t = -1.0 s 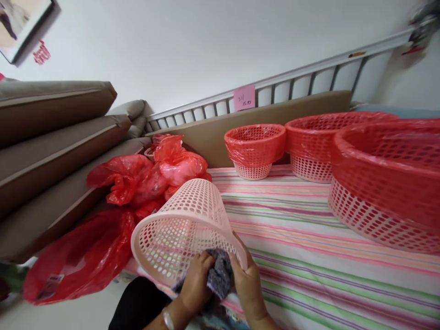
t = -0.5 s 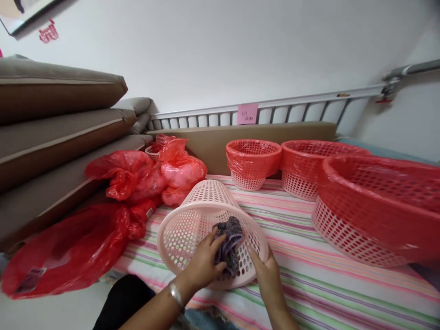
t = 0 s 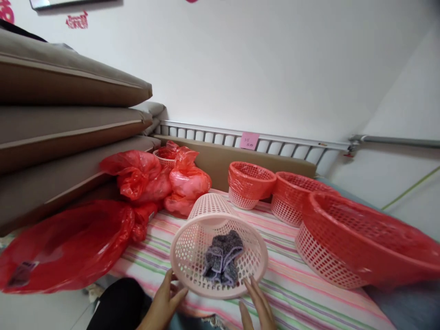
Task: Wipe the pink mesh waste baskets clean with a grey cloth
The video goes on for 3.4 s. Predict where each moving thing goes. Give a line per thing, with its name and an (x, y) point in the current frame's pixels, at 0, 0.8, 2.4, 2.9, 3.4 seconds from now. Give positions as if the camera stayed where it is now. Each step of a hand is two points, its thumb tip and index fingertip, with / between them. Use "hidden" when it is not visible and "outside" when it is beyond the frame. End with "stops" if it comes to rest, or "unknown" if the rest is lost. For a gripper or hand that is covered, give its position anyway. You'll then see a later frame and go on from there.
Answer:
unlined pink mesh waste basket: (217, 244) (228, 234) (222, 230) (229, 239) (224, 234)
grey cloth: (223, 258) (220, 234) (211, 230) (207, 240) (212, 228)
left hand: (185, 285)/(180, 273) (196, 242)/(200, 232) (193, 231)/(198, 230) (197, 247)/(202, 246) (191, 236)/(195, 236)
right hand: (240, 294)/(239, 275) (223, 222)/(227, 219) (214, 228)/(217, 222) (213, 237)/(216, 229) (216, 226)/(219, 220)

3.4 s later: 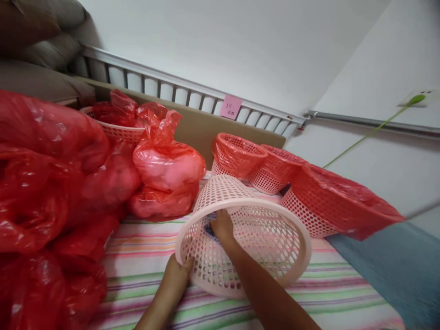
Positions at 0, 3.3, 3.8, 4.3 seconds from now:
unlined pink mesh waste basket: (239, 236) (233, 228) (237, 229) (242, 229)
grey cloth: (210, 225) (203, 219) (213, 280) (209, 223)
left hand: (193, 254)/(194, 247) (188, 241)/(186, 230) unknown
right hand: (213, 220)/(214, 211) (206, 215)/(207, 206) (219, 287)/(213, 259) (213, 212)/(215, 206)

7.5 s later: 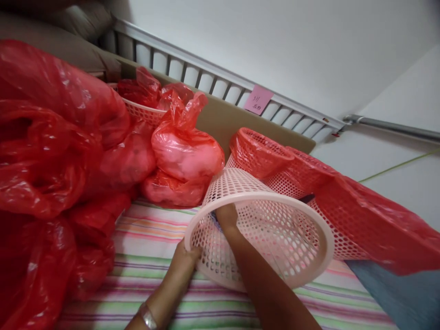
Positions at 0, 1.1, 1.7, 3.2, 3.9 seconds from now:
unlined pink mesh waste basket: hidden (262, 240) (252, 238) (261, 244) hidden
grey cloth: (215, 218) hidden (208, 283) (215, 251) (210, 248)

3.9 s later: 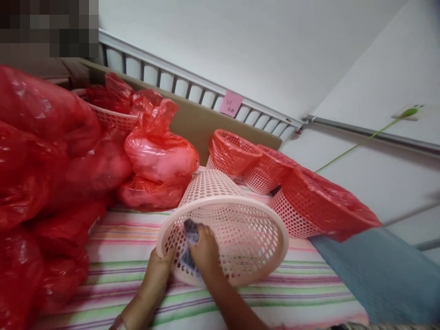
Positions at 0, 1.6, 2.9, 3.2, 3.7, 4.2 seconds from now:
grey cloth: (190, 244) (196, 239) (200, 236) (199, 225) (188, 278) (202, 235)
right hand: (196, 240)/(197, 228) (200, 235)/(202, 224) (202, 213)/(205, 206) (203, 208)/(205, 200) (197, 294)/(194, 261) (203, 209)/(202, 202)

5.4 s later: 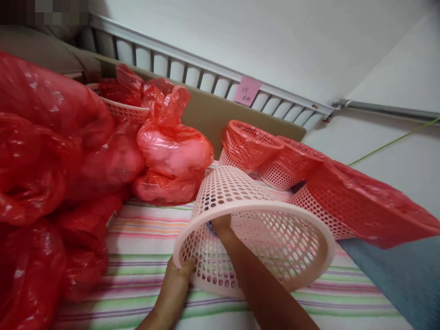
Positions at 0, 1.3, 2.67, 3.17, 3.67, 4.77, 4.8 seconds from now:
unlined pink mesh waste basket: (250, 232) (254, 232) (246, 228) (235, 230) (242, 224) stops
grey cloth: (212, 227) (213, 225) (211, 224) (197, 277) (207, 220) (207, 228) (207, 227)
left hand: (196, 253)/(196, 240) (198, 254)/(193, 237) (191, 243)/(189, 230) (185, 243)/(183, 228) (191, 244)/(189, 231) stops
right hand: (212, 204)/(212, 196) (213, 204)/(214, 196) (211, 202)/(211, 197) (202, 277)/(198, 256) (208, 202)/(207, 195) (209, 215)/(210, 207) (209, 212)/(210, 203)

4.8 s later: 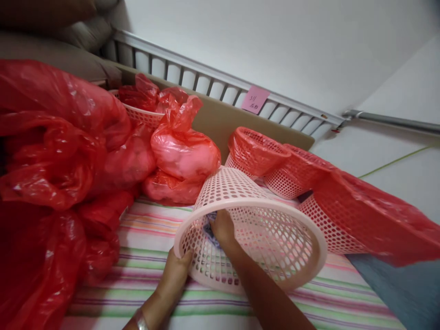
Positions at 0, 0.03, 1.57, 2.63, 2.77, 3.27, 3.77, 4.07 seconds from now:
unlined pink mesh waste basket: (246, 231) (247, 231) (244, 224) (243, 222) (244, 224) (245, 229) (241, 228) (239, 227)
grey cloth: (211, 230) (211, 230) (208, 218) (210, 213) (211, 215) (210, 271) (213, 223) (206, 234)
left hand: (197, 247)/(195, 231) (197, 246)/(196, 232) (193, 239)/(192, 228) (196, 235)/(193, 219) (196, 238)/(194, 222) (199, 250)/(200, 237) unknown
right hand: (214, 218)/(215, 209) (214, 214)/(215, 206) (211, 206)/(212, 198) (212, 203)/(214, 197) (214, 207)/(215, 199) (216, 270)/(211, 247) (214, 202)/(214, 195) (211, 234)/(211, 222)

